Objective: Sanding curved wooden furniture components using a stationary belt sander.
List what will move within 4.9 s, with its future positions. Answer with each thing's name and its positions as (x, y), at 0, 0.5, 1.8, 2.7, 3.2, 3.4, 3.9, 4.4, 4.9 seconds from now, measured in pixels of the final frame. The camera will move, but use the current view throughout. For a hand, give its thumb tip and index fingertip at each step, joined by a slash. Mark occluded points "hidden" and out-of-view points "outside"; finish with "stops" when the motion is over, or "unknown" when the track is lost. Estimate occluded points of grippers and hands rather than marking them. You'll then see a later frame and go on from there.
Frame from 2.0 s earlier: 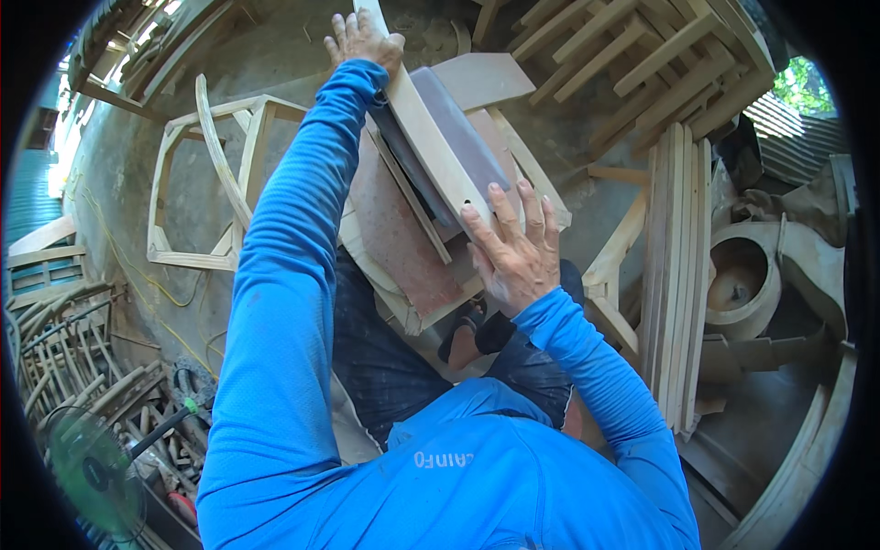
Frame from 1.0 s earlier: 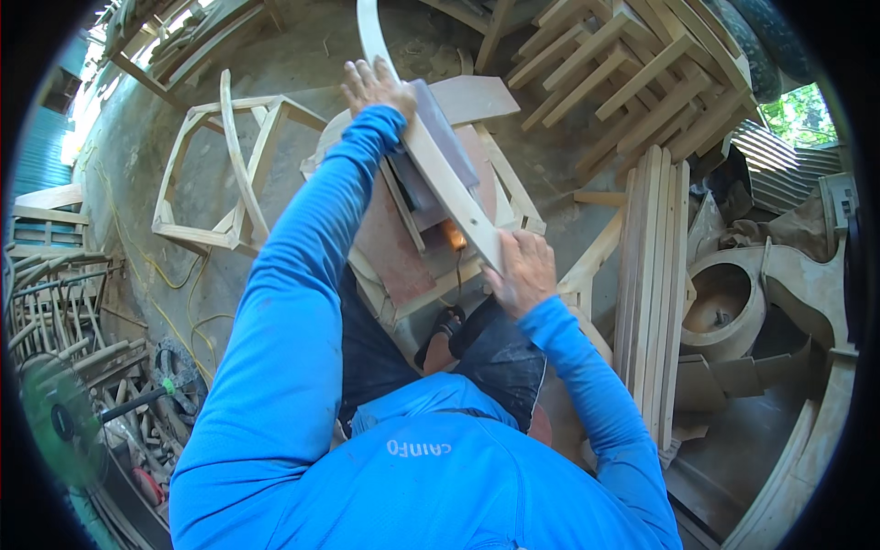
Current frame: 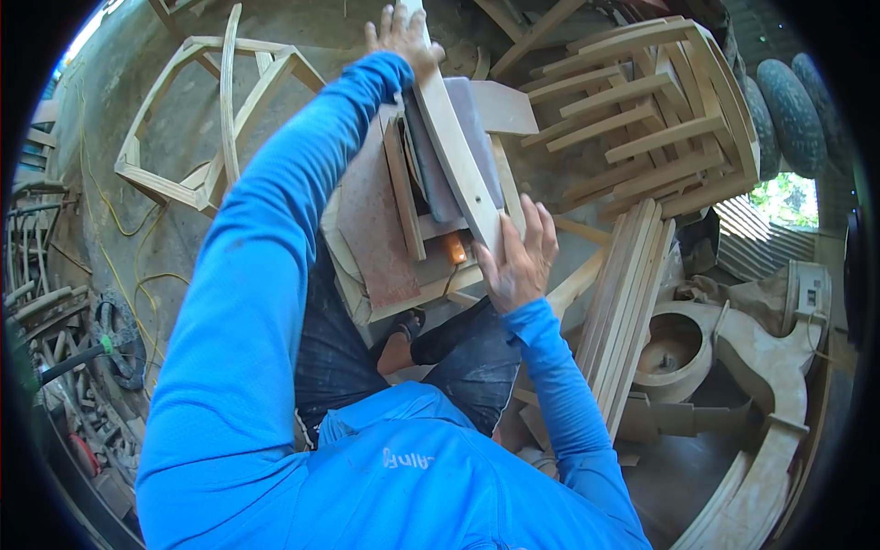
long curved pale wooden slat: (429, 85) (401, 26) (504, 242) (508, 293) (463, 239) (462, 193) (443, 96) (441, 125) (425, 45)
left hand: (437, 47)/(423, 6) outside (529, 243)/(528, 218) (512, 335)/(546, 328) (492, 223)/(484, 169) (465, 155)/(466, 105) (453, 47)/(442, 6) (443, 78)/(426, 36) (436, 24)/outside
right hand: (481, 249)/(504, 217) (432, 130)/(462, 100) (520, 415)/(531, 402) (572, 446)/(607, 421) (506, 398)/(525, 376) (507, 376)/(528, 345) (483, 282)/(511, 244) (471, 287)/(478, 252) (456, 183)/(455, 146)

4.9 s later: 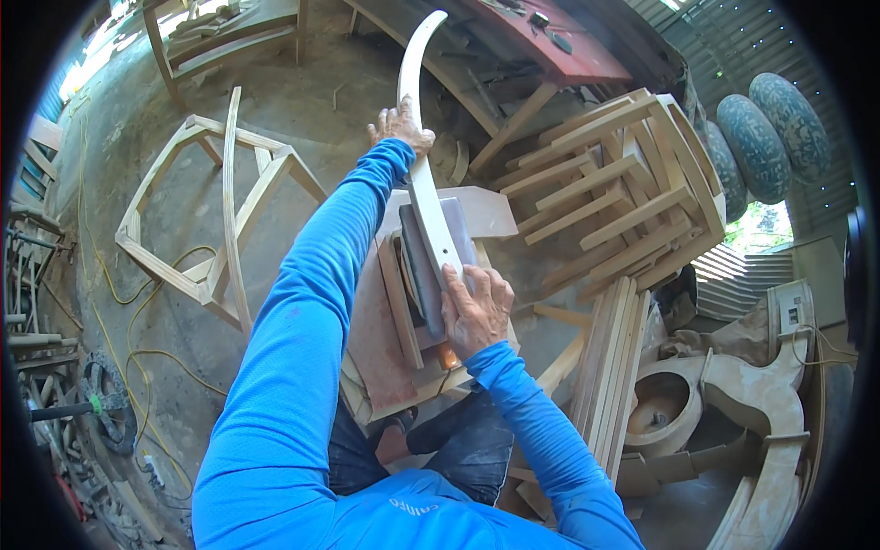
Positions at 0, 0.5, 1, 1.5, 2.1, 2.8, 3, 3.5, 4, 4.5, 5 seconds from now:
long curved pale wooden slat: (417, 162) (429, 194) (443, 204) (422, 143) (433, 195) (426, 164) (420, 152) (409, 162) (462, 325) (449, 269) (410, 165)
left hand: (424, 134)/(403, 98) (431, 153)/(413, 117) (453, 165)/(442, 127) (433, 105)/(402, 92) (443, 161)/(408, 135) (438, 116)/(411, 102) (424, 100)/(401, 92) (411, 124)/(381, 112) (469, 296)/(437, 244) (451, 222)/(423, 172) (406, 110)/(379, 79)
right hand: (448, 298)/(447, 266) (461, 333)/(461, 303) (457, 347)/(457, 317) (439, 242)/(437, 211) (460, 340)/(459, 310) (446, 267)/(442, 236) (436, 233)/(436, 202) (445, 276)/(469, 244) (488, 457)/(510, 433) (482, 405)/(503, 377) (444, 259)/(465, 230)

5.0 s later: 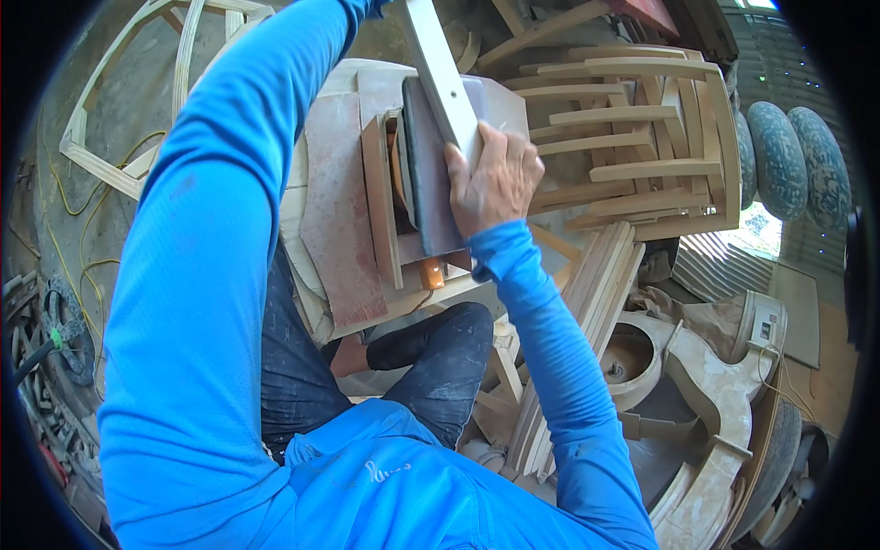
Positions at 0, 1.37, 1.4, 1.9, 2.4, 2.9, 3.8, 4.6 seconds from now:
long curved pale wooden slat: (426, 34) (452, 96) (451, 88) (438, 30) (439, 92) (451, 225) (447, 272) (444, 136)
left hand: outside (472, 68)/(472, 16) (473, 56)/(472, 6) outside (449, 48)/(442, 1) (472, 218)/(464, 155) (438, 80)/(440, 27) (453, 76)/(448, 22)
right hand: (450, 157)/(485, 126) (446, 281)/(484, 249) (446, 266)/(484, 233) (438, 119)/(476, 85) (478, 261)/(510, 226) (483, 378)/(497, 358) (499, 426)/(517, 403) (461, 324)/(484, 288)

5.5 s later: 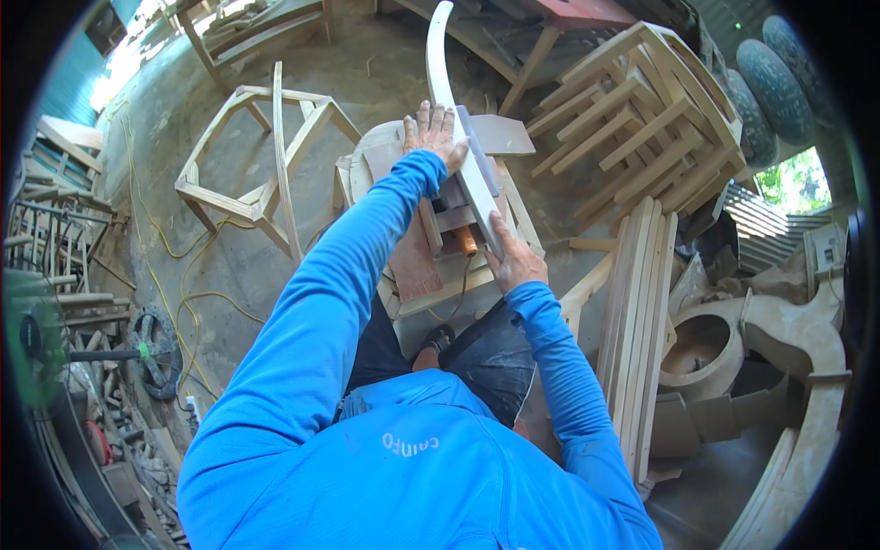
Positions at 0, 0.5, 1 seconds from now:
long curved pale wooden slat: (452, 135) (504, 262) (475, 160)
left hand: (466, 140)/(447, 109) (515, 243)/(505, 241) (457, 100)/(456, 96)
right hand: (493, 263)/(499, 217) (539, 457)/(544, 423) (511, 285)/(515, 273)

